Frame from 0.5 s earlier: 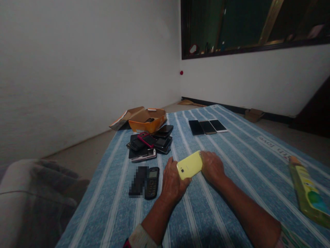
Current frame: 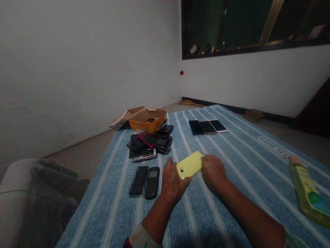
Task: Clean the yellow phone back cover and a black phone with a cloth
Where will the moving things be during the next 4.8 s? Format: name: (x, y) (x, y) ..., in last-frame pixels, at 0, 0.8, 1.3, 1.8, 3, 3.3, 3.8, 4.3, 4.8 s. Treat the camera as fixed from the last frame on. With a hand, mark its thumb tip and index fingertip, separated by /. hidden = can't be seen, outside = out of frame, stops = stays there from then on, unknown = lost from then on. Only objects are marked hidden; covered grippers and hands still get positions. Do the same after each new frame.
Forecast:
small grey cloth: (202, 163) (198, 154) (196, 153) (197, 153) (198, 156) (200, 160) (194, 163) (198, 160) (189, 164)
right hand: (205, 163)/(203, 163) (199, 158)/(196, 155) (198, 158)/(195, 155) (199, 158)/(195, 154) (200, 161)/(197, 157) (203, 165)/(199, 160) (195, 170)/(190, 166) (200, 167)/(194, 163) (189, 174)/(183, 168)

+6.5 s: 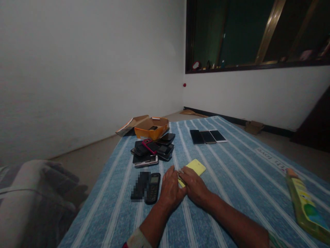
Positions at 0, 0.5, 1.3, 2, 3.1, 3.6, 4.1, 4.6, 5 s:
small grey cloth: (180, 173) (188, 161) (184, 167) (183, 171) (183, 174) (187, 174) (185, 180) (176, 180) (176, 178)
left hand: (183, 186)/(180, 173) (185, 188)/(179, 174) (184, 188)/(179, 174) (188, 180)/(183, 164) (180, 179)/(185, 176) (186, 181)/(190, 176) (182, 188)/(176, 173) (183, 189)/(173, 172) (182, 191)/(174, 173)
right hand: (181, 181)/(176, 179) (190, 167)/(185, 165) (184, 173)/(181, 174) (188, 176)/(178, 165) (183, 180)/(177, 169) (185, 180)/(181, 173) (189, 180)/(181, 183) (178, 185)/(176, 191) (178, 184)/(175, 190)

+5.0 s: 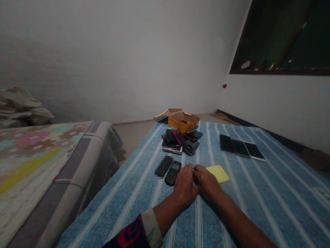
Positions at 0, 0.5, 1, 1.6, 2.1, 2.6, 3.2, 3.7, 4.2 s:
left hand: (197, 185)/(193, 166) (200, 185)/(196, 168) (201, 185)/(195, 170) (198, 185)/(197, 171) (199, 185)/(196, 173) (200, 185)/(197, 176) stops

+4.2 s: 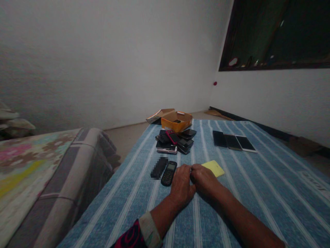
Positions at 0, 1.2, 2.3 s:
yellow phone back cover: (210, 169) (208, 171) (203, 172)
left hand: (195, 182)/(193, 174) (199, 183)/(194, 167) (198, 184)/(198, 164)
right hand: (193, 175)/(191, 179) (199, 169)/(197, 172) (202, 167)/(199, 169)

